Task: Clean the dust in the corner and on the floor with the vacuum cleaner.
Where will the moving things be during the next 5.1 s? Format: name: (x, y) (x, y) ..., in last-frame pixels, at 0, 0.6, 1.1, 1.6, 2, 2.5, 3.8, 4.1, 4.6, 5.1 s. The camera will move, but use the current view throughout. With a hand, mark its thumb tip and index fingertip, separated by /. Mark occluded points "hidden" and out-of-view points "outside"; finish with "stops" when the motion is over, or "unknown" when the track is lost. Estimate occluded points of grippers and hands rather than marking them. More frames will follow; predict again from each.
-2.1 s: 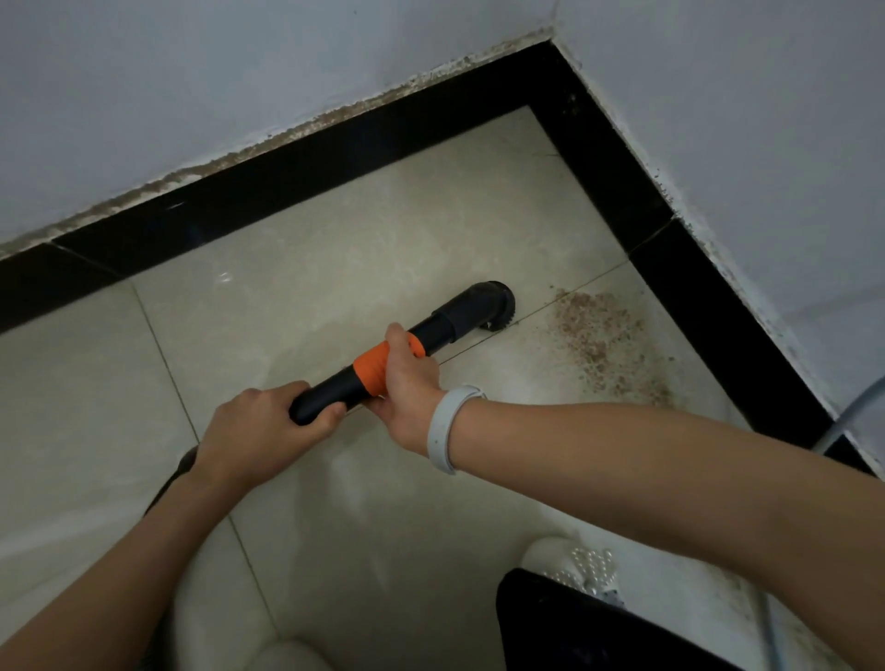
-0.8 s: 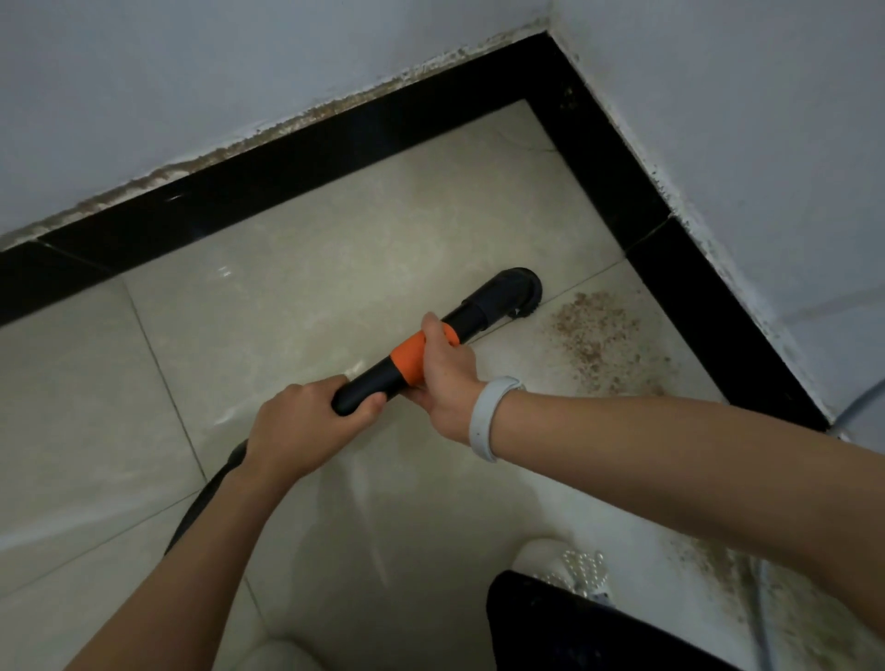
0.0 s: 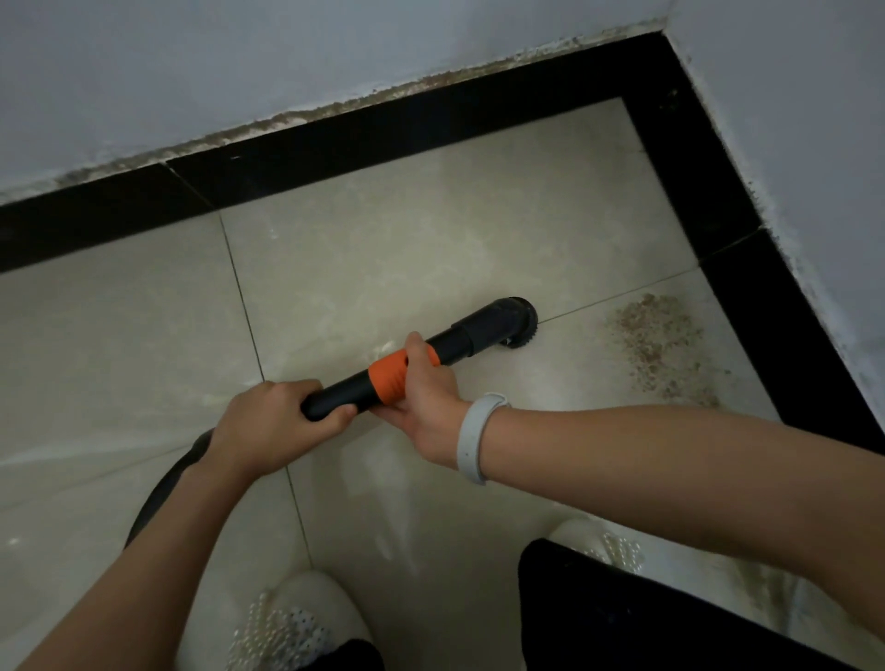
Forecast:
black vacuum hose wand with orange collar and round brush: (393, 375) (530, 263) (573, 182) (582, 283) (494, 299) (530, 318) hidden hidden (567, 498) (538, 434)
left hand: (352, 405)/(314, 419) (505, 298)/(464, 317) (557, 215)/(523, 244) (550, 305)/(509, 318) (465, 332)/(427, 339) (493, 354)/(451, 358) unknown
right hand: (407, 336)/(393, 358) (532, 235)/(531, 254) (573, 159)/(577, 175) (590, 254)/(581, 273) (501, 268)/(494, 288) (527, 275)/(527, 302) unknown

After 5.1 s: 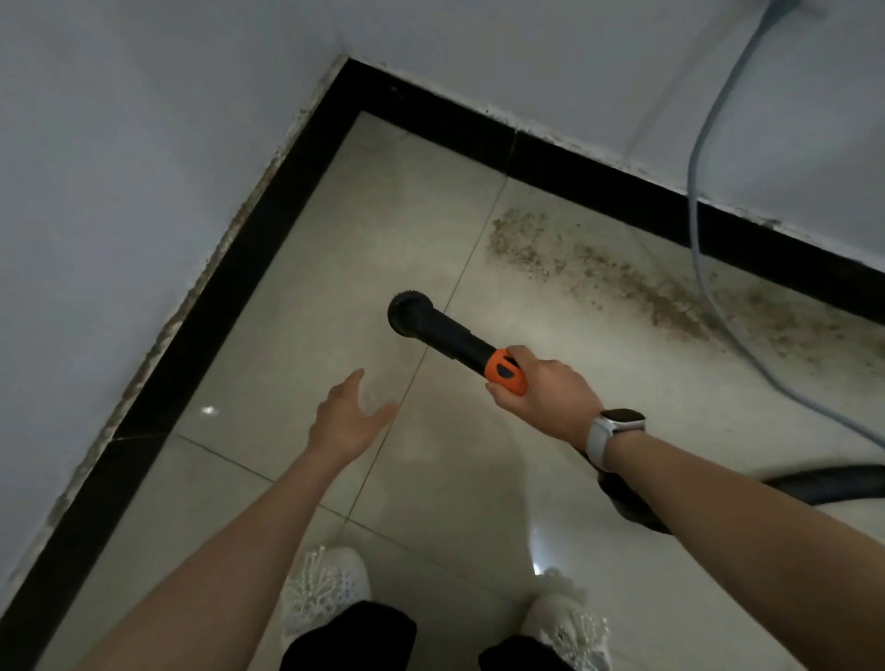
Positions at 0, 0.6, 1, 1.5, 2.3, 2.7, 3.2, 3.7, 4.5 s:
black vacuum hose wand with orange collar and round brush: (506, 371) (505, 378) (499, 364) (533, 346) (512, 279) (530, 268) (563, 277) (514, 305) (504, 334)
left hand: (396, 400)/(357, 366) (391, 430)/(344, 367) (420, 356)/(400, 345) (535, 325)/(521, 322) (514, 244)/(505, 242) (536, 235)/(522, 234) (573, 241)/(555, 254) (523, 269)/(495, 270) (512, 300)/(488, 307)
right hand: (487, 379)/(501, 350) (488, 387)/(502, 364) (481, 377)/(501, 356) (533, 368)/(555, 378) (507, 324)/(526, 331) (517, 306)/(529, 320) (545, 316)/(561, 328) (498, 342)/(511, 359) (491, 371)/(502, 389)

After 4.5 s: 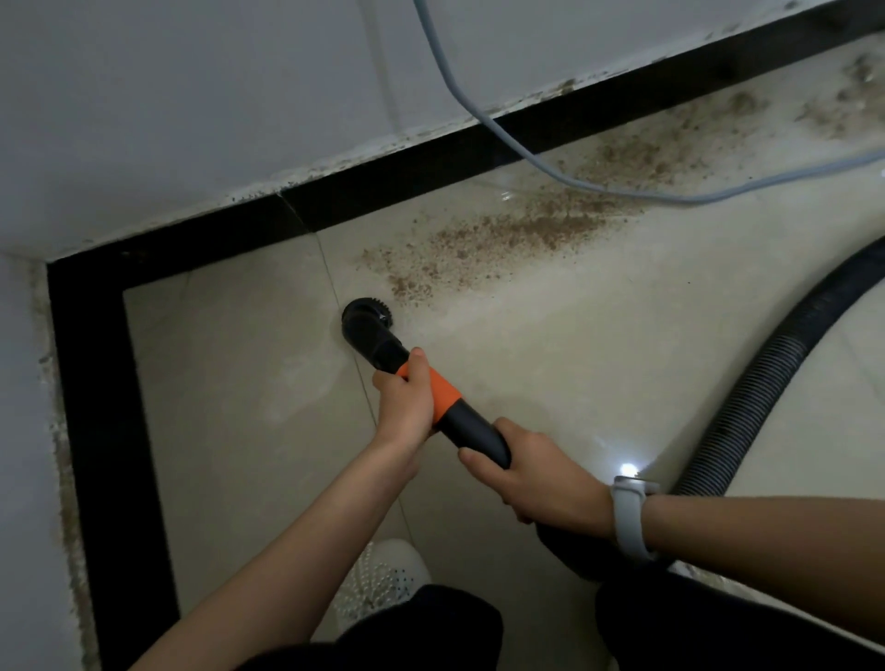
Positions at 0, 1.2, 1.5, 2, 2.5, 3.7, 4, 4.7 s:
black vacuum hose wand with orange collar and round brush: (437, 392) (475, 399) (439, 359) (438, 351) (351, 316) (463, 411) (521, 398) (613, 374)
left hand: (415, 350)/(402, 369) (457, 348)/(441, 370) (422, 314)/(411, 335) (420, 307)/(407, 328) (333, 280)/(342, 298) (448, 365)/(432, 376) (512, 347)/(492, 359) (623, 324)/(586, 329)
right hand: (456, 449)/(481, 450) (483, 452)/(505, 445) (448, 412)/(468, 403) (443, 403)/(467, 397) (367, 365)/(388, 354) (471, 464)/(495, 456) (516, 449)/(538, 449) (587, 418)/(605, 431)

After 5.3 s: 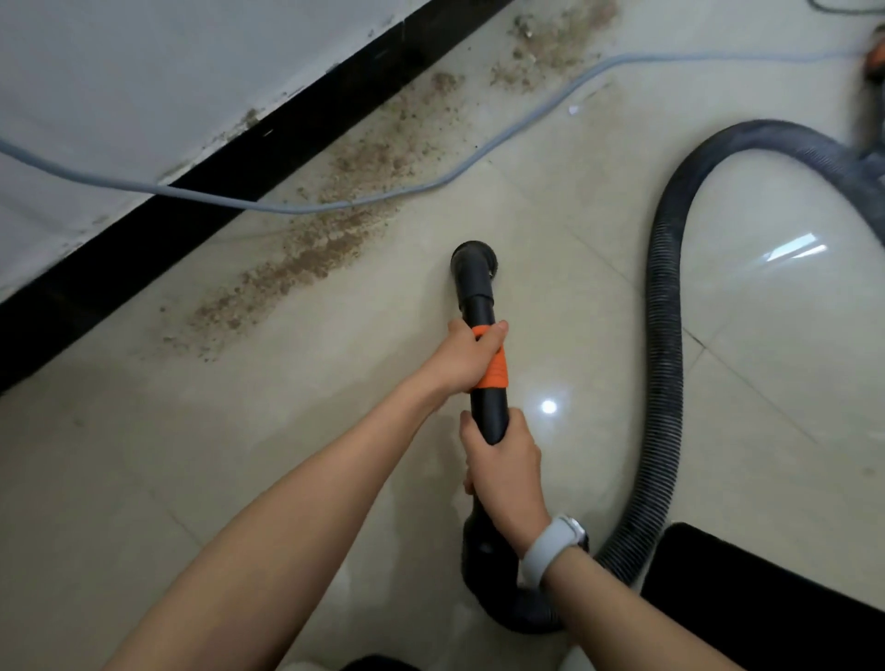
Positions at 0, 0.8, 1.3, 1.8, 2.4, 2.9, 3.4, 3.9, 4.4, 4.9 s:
black vacuum hose wand with orange collar and round brush: (491, 362) (458, 505) (443, 417) (262, 466) (202, 436) (252, 408) (305, 417) (228, 358) (233, 326) (324, 258)
left hand: (500, 317)/(475, 326) (445, 450)/(423, 458) (436, 368)/(421, 374) (221, 428)/(227, 437) (161, 397)/(182, 410) (212, 377)/(235, 403) (270, 404)/(289, 416) (200, 343)/(224, 357) (203, 310)/(228, 324) (296, 236)/(312, 257)
right hand: (459, 414)/(476, 427) (448, 583)/(478, 589) (428, 480)/(451, 481) (284, 524)/(305, 501) (218, 497)/(244, 475) (295, 455)/(310, 431) (352, 458)/(374, 435) (274, 405)/(303, 389) (274, 372)/(307, 356) (358, 304)/(386, 296)

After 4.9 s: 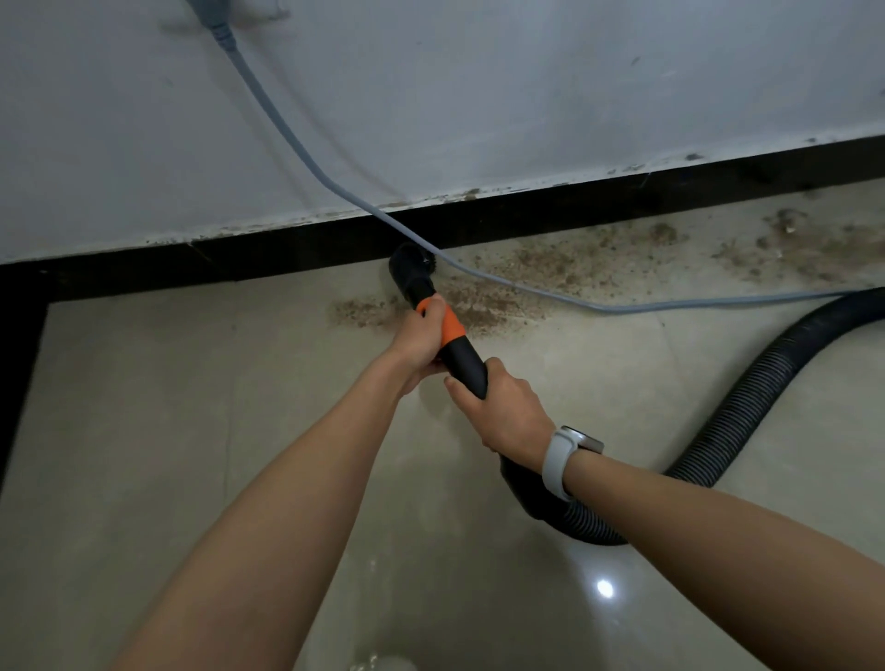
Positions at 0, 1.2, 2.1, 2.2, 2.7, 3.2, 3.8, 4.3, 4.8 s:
black vacuum hose wand with orange collar and round brush: (448, 324) (338, 389) (429, 395) (440, 394) (488, 388) (362, 379) (363, 364) (411, 358) (463, 350)
left hand: (440, 295)/(445, 315) (330, 358)/(344, 380) (425, 364)/(429, 381) (435, 364)/(437, 379) (490, 357)/(489, 375) (352, 350)/(365, 366) (361, 334)/(372, 361) (409, 329)/(417, 356) (463, 320)/(465, 345)
right hand: (444, 377)/(473, 385) (326, 454)/(360, 460) (417, 461)/(449, 475) (428, 460)/(459, 476) (471, 451)/(495, 470) (359, 448)/(396, 451) (346, 424)/(379, 436) (393, 417)/(421, 432) (447, 407)/(467, 424)

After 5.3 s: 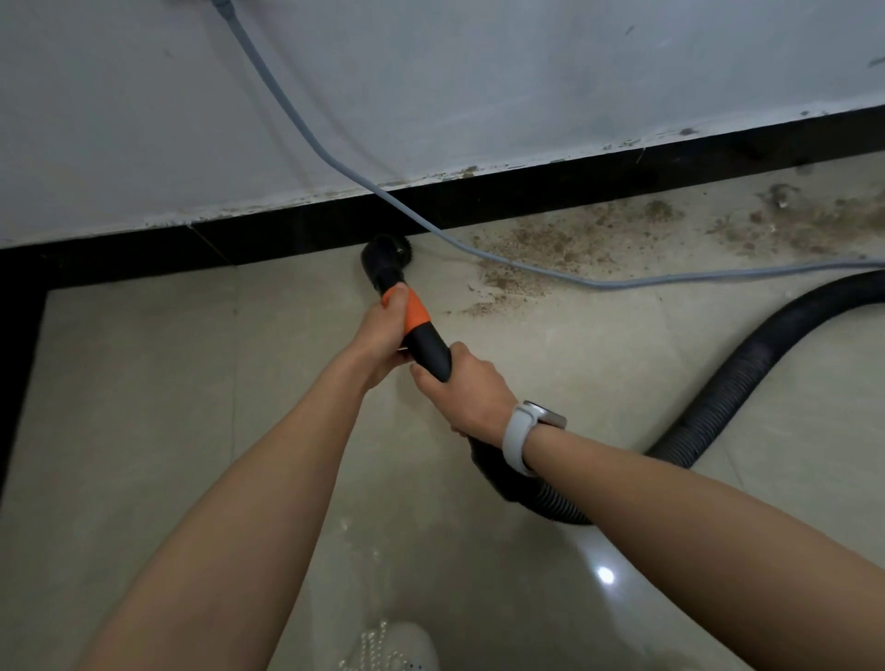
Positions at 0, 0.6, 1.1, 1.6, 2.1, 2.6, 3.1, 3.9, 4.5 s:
black vacuum hose wand with orange collar and round brush: (412, 309) (364, 300) (436, 312) (268, 314) (304, 305) (244, 335) (218, 374) (453, 387) (548, 389)
left hand: (404, 284)/(413, 301) (351, 278)/(360, 294) (425, 285)/(431, 304) (258, 291)/(273, 312) (295, 282)/(310, 301) (235, 311)/(248, 333) (208, 349)/(223, 366) (444, 354)/(437, 370) (543, 355)/(543, 375)
right hand: (409, 364)/(439, 370) (373, 349)/(401, 350) (432, 365)/(456, 373) (277, 362)/(306, 358) (308, 352)/(338, 353) (249, 385)/(275, 389) (208, 432)/(246, 434) (445, 453)/(470, 468) (537, 452)/(559, 472)

